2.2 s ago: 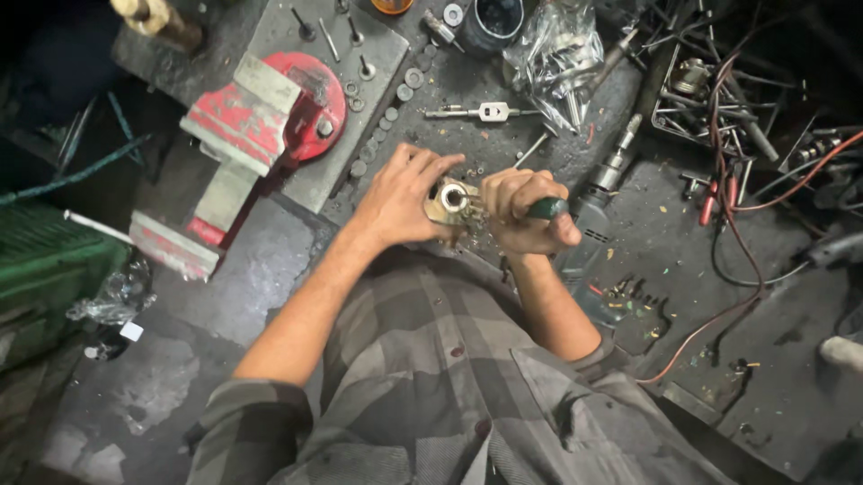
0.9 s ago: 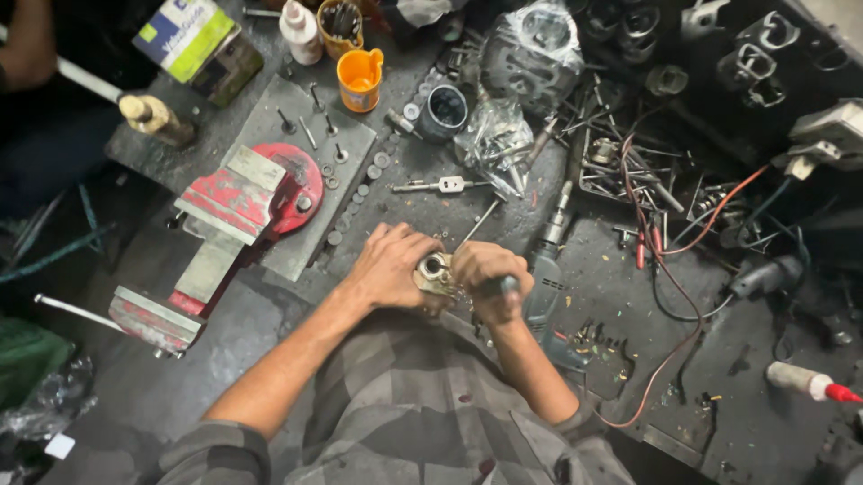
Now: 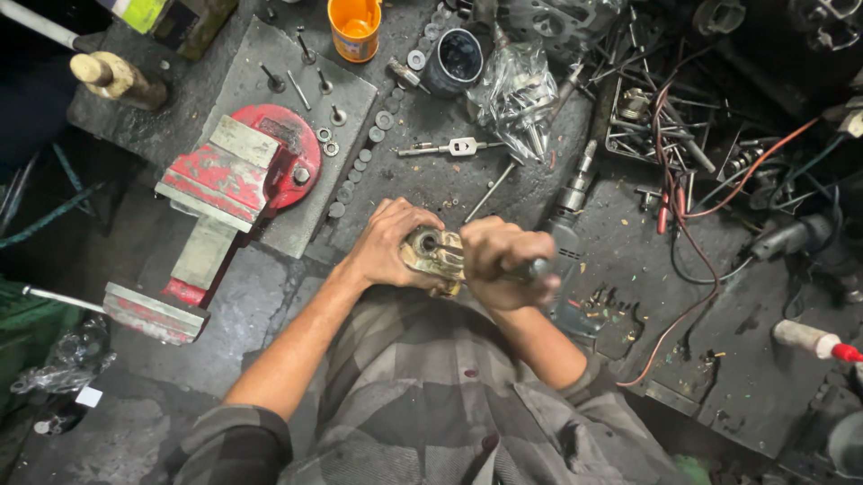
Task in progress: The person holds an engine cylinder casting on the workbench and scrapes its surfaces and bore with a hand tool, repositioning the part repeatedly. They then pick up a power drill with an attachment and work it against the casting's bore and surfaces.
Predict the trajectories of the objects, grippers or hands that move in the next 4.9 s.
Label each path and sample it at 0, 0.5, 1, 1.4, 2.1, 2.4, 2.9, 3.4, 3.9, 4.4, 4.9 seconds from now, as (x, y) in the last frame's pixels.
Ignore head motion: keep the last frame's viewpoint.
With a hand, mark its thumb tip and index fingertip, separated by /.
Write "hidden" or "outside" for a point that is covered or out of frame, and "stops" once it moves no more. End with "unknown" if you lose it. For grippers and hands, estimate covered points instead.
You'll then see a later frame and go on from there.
tan engine cylinder head casting: (436, 256) (445, 256) (442, 258) (432, 254) (437, 255) (439, 247) (454, 248) (425, 241) (455, 252) (473, 253) (457, 251)
green-handled scraper tool: (526, 268) (586, 264) (553, 252) (493, 279) (524, 290) (538, 270) (600, 283) (470, 289) (691, 207) (637, 201) (609, 187)
left hand: (436, 280)/(436, 227) (435, 280)/(435, 228) (437, 285)/(439, 232) (447, 286)/(440, 221) (453, 282)/(435, 216) (461, 276)/(428, 215) (463, 274)/(429, 211) (448, 275)/(430, 219) (449, 278)/(441, 211) (479, 263)/(465, 218) (467, 260)/(451, 199)
right hand: (587, 296)/(529, 272) (634, 278)/(571, 251) (622, 268)/(558, 241) (511, 295)/(481, 277) (581, 340)/(524, 311) (609, 304)/(533, 275) (649, 305)/(565, 276) (491, 316)/(456, 290) (757, 205)/(727, 190) (698, 191)/(689, 177) (627, 241)/(636, 238)

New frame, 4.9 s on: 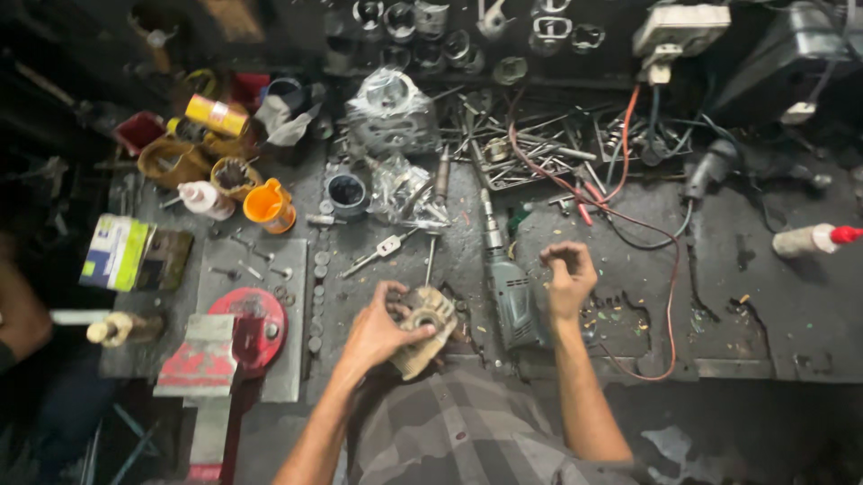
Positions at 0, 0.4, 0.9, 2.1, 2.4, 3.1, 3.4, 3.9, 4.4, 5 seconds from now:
tan engine cylinder head casting: (423, 330) (359, 316) (380, 320) (433, 344) (426, 350) (424, 345) (406, 318) (387, 299) (383, 311) (391, 315)
grey power drill with attachment: (510, 294) (510, 294) (510, 294) (510, 294) (510, 294) (510, 294) (510, 294) (510, 294) (508, 295) (605, 290)
left hand: (432, 333)/(400, 290) (434, 338)/(413, 315) (339, 317)/(309, 304) (445, 370)/(425, 344) (444, 375)/(428, 347) (441, 374)/(425, 344) (397, 322)/(379, 304) (349, 281)/(344, 277) (339, 324)/(340, 319) (420, 380)/(379, 364)
right hand: (554, 248)/(557, 243) (518, 306)/(512, 303) (529, 315)/(546, 287) (471, 352)/(461, 334) (443, 371)/(442, 349) (445, 362)/(447, 343) (541, 265)/(464, 279) (503, 312)/(513, 292) (513, 356)/(538, 285) (668, 331)/(604, 305)

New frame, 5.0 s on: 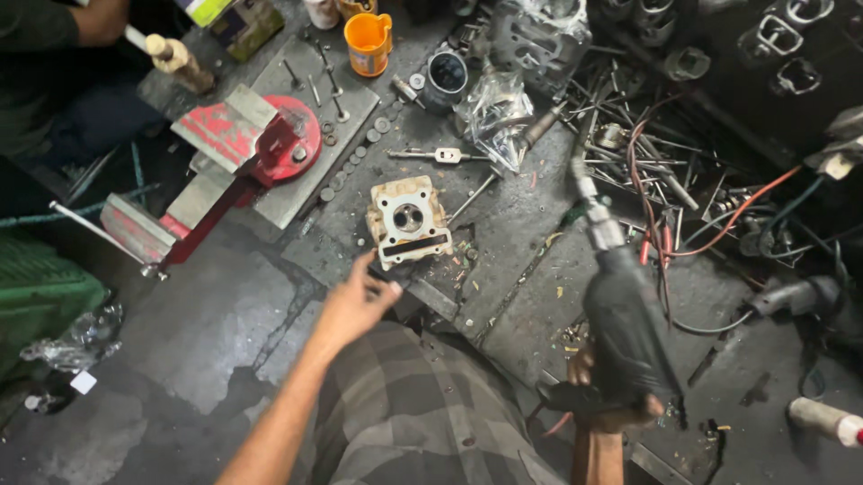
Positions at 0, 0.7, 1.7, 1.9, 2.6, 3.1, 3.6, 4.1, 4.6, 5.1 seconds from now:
tan engine cylinder head casting: (409, 221) (418, 228) (431, 241) (432, 241) (428, 240) (430, 241) (426, 237) (418, 227) (399, 200) (392, 193)
grey power drill with attachment: (624, 323) (533, 334) (453, 311) (442, 316) (496, 366) (468, 320) (502, 349) (505, 367) (466, 322) (453, 316)
left hand: (396, 290)/(370, 254) (382, 271)/(385, 175) (398, 270)/(410, 201) (396, 270)/(408, 201) (392, 271)/(401, 196) (396, 275)/(407, 202) (391, 255)/(401, 202) (405, 193)/(396, 197) (382, 153)/(383, 163) (476, 361)/(488, 316)
right hand: (648, 401)/(606, 340) (557, 438)/(542, 386) (502, 446)/(523, 349) (496, 452)/(512, 343) (510, 469)/(543, 418) (518, 460)/(540, 359) (532, 469)/(556, 409) (513, 474)/(547, 424) (483, 410)/(513, 355) (475, 417)/(496, 350)

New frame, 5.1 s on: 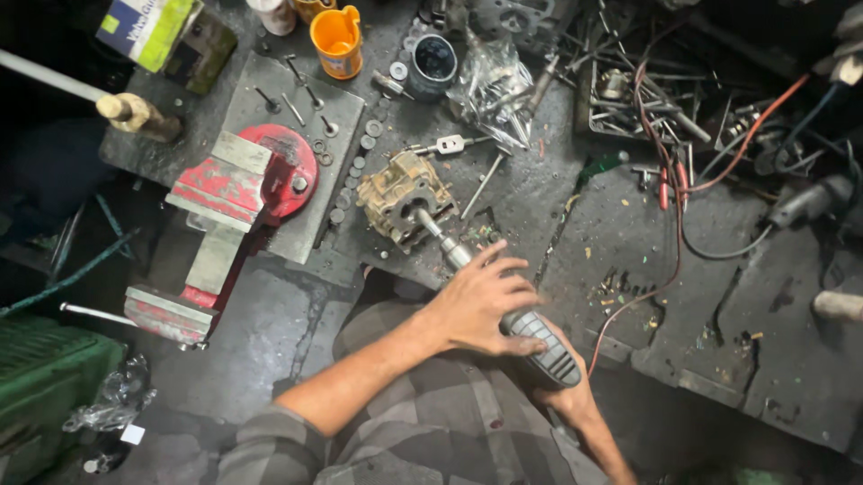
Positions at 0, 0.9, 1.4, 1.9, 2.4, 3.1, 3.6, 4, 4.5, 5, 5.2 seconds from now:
grey power drill with attachment: (512, 318) (509, 312) (513, 314) (516, 311) (516, 310) (520, 311) (522, 310) stops
left hand: (538, 350)/(536, 302) (532, 334)/(519, 302) (538, 335)/(514, 306) (540, 329)/(516, 305) (542, 325)/(516, 301) (546, 325)/(516, 303) (547, 324)/(518, 299) (548, 322)/(520, 298) (555, 319)/(525, 295) stops
right hand: (534, 389)/(537, 321) (522, 385)/(530, 325) (520, 393)/(531, 332) (528, 394)/(526, 361) (530, 394)/(528, 358) (534, 396)/(529, 353) stops

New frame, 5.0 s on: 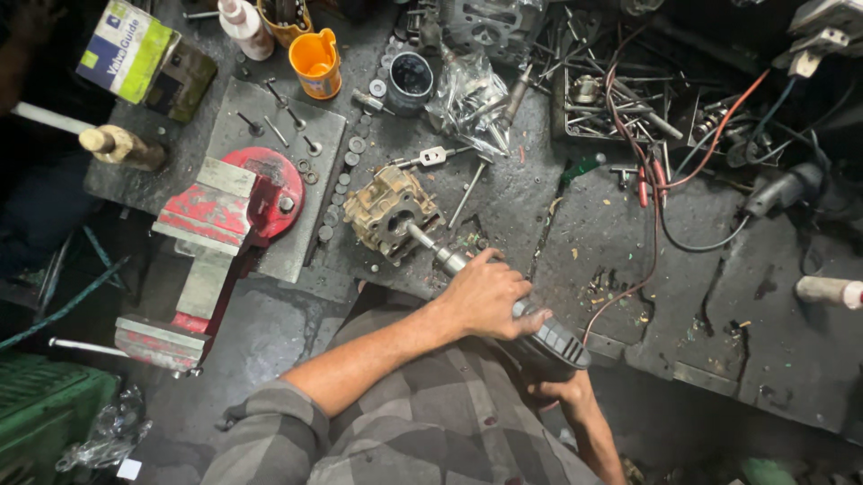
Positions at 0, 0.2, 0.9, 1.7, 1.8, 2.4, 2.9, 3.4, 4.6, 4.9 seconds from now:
left hand: (545, 320)/(515, 299) (543, 317)/(513, 298) (540, 315)/(509, 298) (541, 310)/(510, 294) (539, 309)/(508, 294) (546, 301)/(512, 289) stops
right hand: (541, 390)/(530, 357) (542, 386)/(530, 356) (536, 386)/(528, 353) (531, 387)/(525, 356) (534, 384)/(526, 353) (540, 380)/(528, 357) (538, 379)/(530, 346) (543, 377)/(529, 344) (547, 374)/(533, 339) (544, 378)/(532, 350)

